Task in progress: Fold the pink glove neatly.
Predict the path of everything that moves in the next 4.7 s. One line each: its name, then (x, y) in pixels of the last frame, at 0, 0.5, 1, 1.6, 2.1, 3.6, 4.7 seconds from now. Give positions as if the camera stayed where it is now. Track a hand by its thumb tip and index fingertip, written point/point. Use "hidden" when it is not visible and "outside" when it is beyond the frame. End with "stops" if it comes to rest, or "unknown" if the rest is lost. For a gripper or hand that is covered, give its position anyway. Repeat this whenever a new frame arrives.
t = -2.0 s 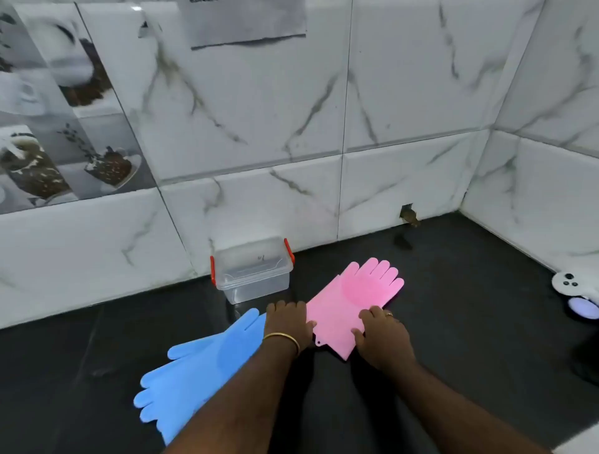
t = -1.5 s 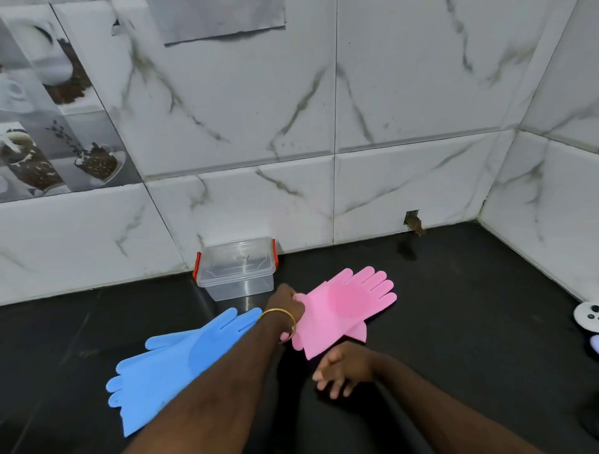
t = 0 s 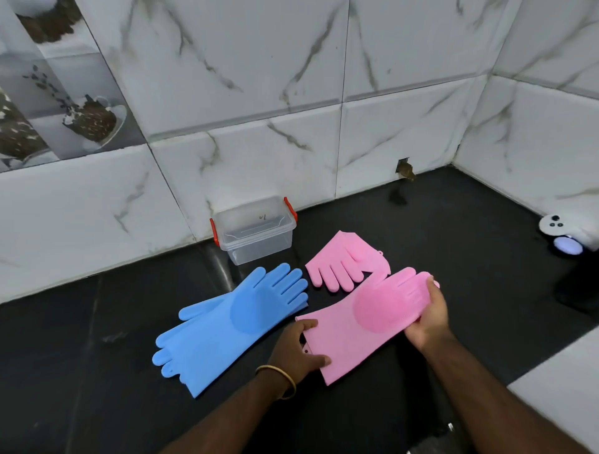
pink rubber glove: (346, 259) (346, 259) (334, 259) (342, 210) (348, 187) (374, 226) (365, 320)
left hand: (331, 358)/(316, 321) (333, 367)/(317, 325) (323, 361)/(309, 321) (366, 222)/(346, 216) (367, 150)/(350, 118) (296, 217)/(306, 213) (316, 363)/(325, 355)
right hand: (426, 275)/(411, 275) (401, 272)/(418, 265) (372, 249)/(373, 246) (367, 151)/(361, 141) (371, 124)/(365, 106) (390, 220)/(383, 212) (430, 279)/(408, 280)

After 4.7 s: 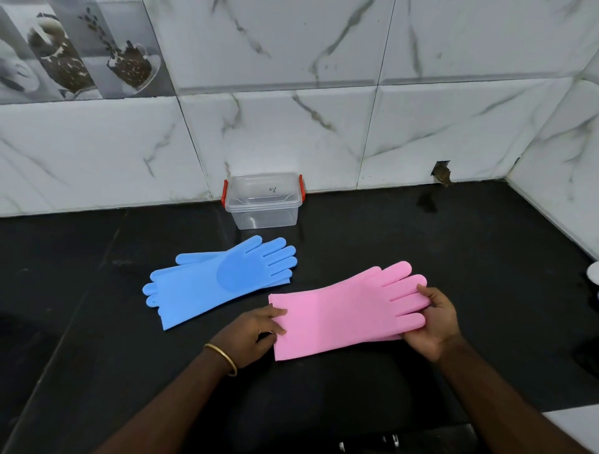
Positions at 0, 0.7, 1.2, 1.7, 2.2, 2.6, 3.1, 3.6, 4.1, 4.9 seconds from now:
pink rubber glove: (360, 341) hidden hidden hidden hidden (316, 278) (382, 290) (382, 294) (364, 281) (371, 226)
pink rubber glove: (346, 314) (345, 314) (343, 315) (340, 284) (339, 283) (360, 277) hidden hidden hidden hidden
left hand: (274, 334)/(287, 331) (270, 326)/(278, 319) (284, 307)/(277, 302) (286, 267)/(278, 254) (299, 294)/(289, 255) (319, 281)/(308, 240) (390, 283)/(376, 254) (395, 289)/(378, 242) (351, 280)/(327, 274) (363, 241)/(368, 235)
right hand: (413, 288)/(391, 283) (404, 296)/(410, 284) (399, 300)/(407, 294) (396, 273)/(403, 267) (321, 244)/(331, 231) (331, 246)/(328, 241) (391, 234)/(385, 233) (379, 270)/(378, 253) (382, 279)/(377, 265) (370, 219)/(364, 227)

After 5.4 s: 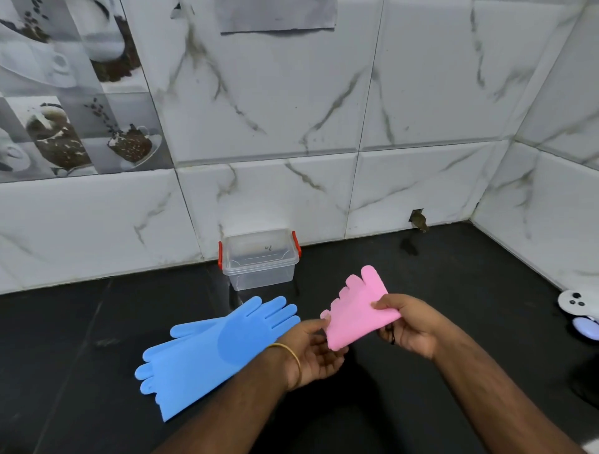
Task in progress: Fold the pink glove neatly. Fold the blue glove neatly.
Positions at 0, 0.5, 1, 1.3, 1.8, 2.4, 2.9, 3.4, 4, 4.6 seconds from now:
pink rubber glove: (358, 313) (367, 263) (370, 319) (356, 319) stops
blue rubber glove: (221, 352) (221, 352) (221, 352) (221, 352) (230, 347) (243, 367) (250, 374) (260, 373) (240, 389) (240, 389)
blue rubber glove: (193, 329) (193, 329) (193, 329) (193, 329) (193, 329) (193, 329) (193, 329) (219, 333) (218, 286) (205, 259)
left hand: (336, 322)/(341, 342) (348, 279)/(335, 266) (358, 334)/(338, 324) (285, 325)/(277, 322) (170, 359)/(158, 354) (189, 358)/(180, 353) (192, 359)/(183, 353) (235, 397)/(234, 378) (181, 237)/(212, 274) (202, 225)/(217, 200)
right hand: (372, 308)/(367, 305) (385, 271)/(379, 263) (393, 327)/(392, 321) (352, 310)/(360, 294) (278, 344)/(290, 334) (311, 348)/(316, 345) (277, 319)/(291, 321) (265, 313)/(268, 310) (216, 251)/(211, 250) (173, 269)/(172, 255)

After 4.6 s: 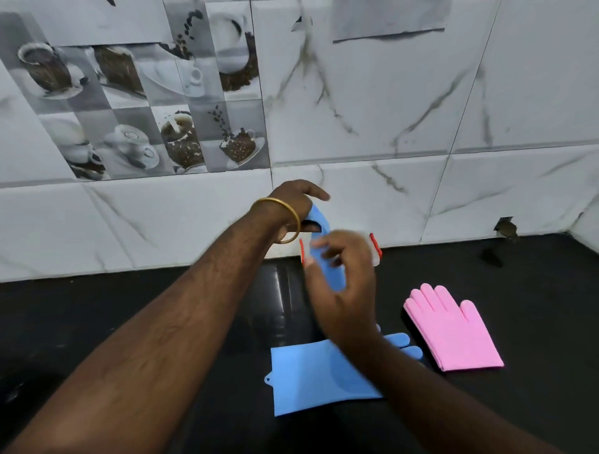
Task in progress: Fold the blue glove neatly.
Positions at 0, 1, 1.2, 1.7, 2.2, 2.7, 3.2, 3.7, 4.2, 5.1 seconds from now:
blue rubber glove: (332, 373) (332, 373) (332, 373) (332, 373) hidden hidden hidden hidden hidden (365, 338)
blue rubber glove: (326, 253) (358, 327) (354, 341) (349, 363) (346, 367) (342, 366) (338, 355) (330, 348) (337, 344) hidden
left hand: (315, 221)/(328, 198) (303, 335)/(309, 305) (298, 359)/(302, 321) (288, 388)/(292, 341) (286, 392)/(282, 344) (282, 350)/(276, 349) (280, 339)/(278, 337) (288, 366)/(283, 340) (294, 366)/(285, 318) (409, 367)/(388, 320)
right hand: (309, 259)/(313, 246) (441, 299)/(415, 294) (420, 314)/(405, 310) (403, 338)/(394, 335) (402, 351)/(415, 335) (380, 397)/(368, 375) (385, 411)/(368, 381) (338, 358)/(349, 321) (321, 316)/(336, 301) (390, 323)/(385, 318)

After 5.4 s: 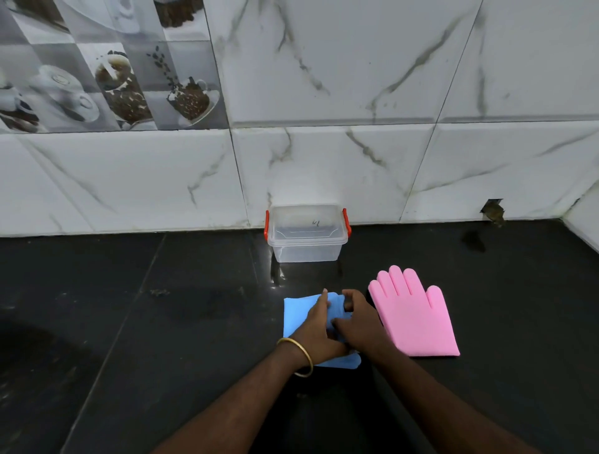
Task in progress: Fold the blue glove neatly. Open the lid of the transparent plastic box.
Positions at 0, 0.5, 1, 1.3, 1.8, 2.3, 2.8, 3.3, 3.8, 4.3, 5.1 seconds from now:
blue rubber glove: (313, 323) (316, 329) (315, 300) (288, 279) (222, 306) (203, 269) (211, 325) (195, 321) stops
transparent plastic box with red latches: (307, 242) (307, 242) (307, 242) (307, 242) (307, 242) (307, 242) (307, 242) (307, 242) (304, 238) (304, 259) (303, 313)
transparent plastic lid: (307, 225) (307, 225) (307, 225) (307, 225) (307, 225) (307, 225) (307, 225) (307, 225) (303, 223) (304, 245) (303, 299)
left hand: (350, 349)/(326, 292) (302, 327)/(291, 324) (305, 290)/(307, 273) (259, 302)/(274, 285) (174, 316)/(191, 337) (159, 293)/(154, 283) (178, 339)/(167, 334) (251, 288)/(227, 265) (294, 224)/(274, 205) (294, 252)/(272, 230) (258, 281)/(250, 291)
right hand: (333, 322)/(339, 295) (333, 325)/(337, 299) (323, 290)/(317, 300) (278, 271)/(274, 272) (213, 304)/(217, 299) (202, 292)/(213, 273) (216, 344)/(228, 330) (308, 268)/(316, 254) (310, 222)/(321, 202) (311, 247)/(320, 228) (272, 315)/(282, 262)

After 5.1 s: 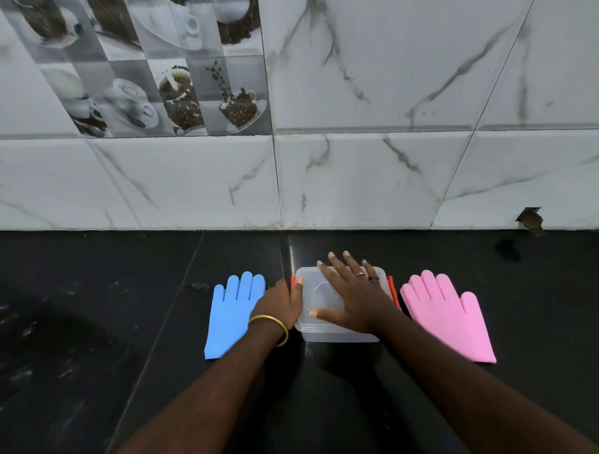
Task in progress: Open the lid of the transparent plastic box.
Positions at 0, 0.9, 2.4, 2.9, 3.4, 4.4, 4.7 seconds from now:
left hand: (299, 278)/(289, 288) (291, 291)/(290, 311) (383, 328)/(360, 262) (384, 329)/(359, 263) (333, 262)/(309, 241) (298, 312)/(300, 307) (298, 313)/(300, 309)
right hand: (314, 310)/(322, 262) (311, 325)/(314, 272) (384, 297)/(390, 289) (385, 297)/(390, 302) (345, 277)/(353, 245) (304, 334)/(289, 286) (306, 325)/(290, 275)

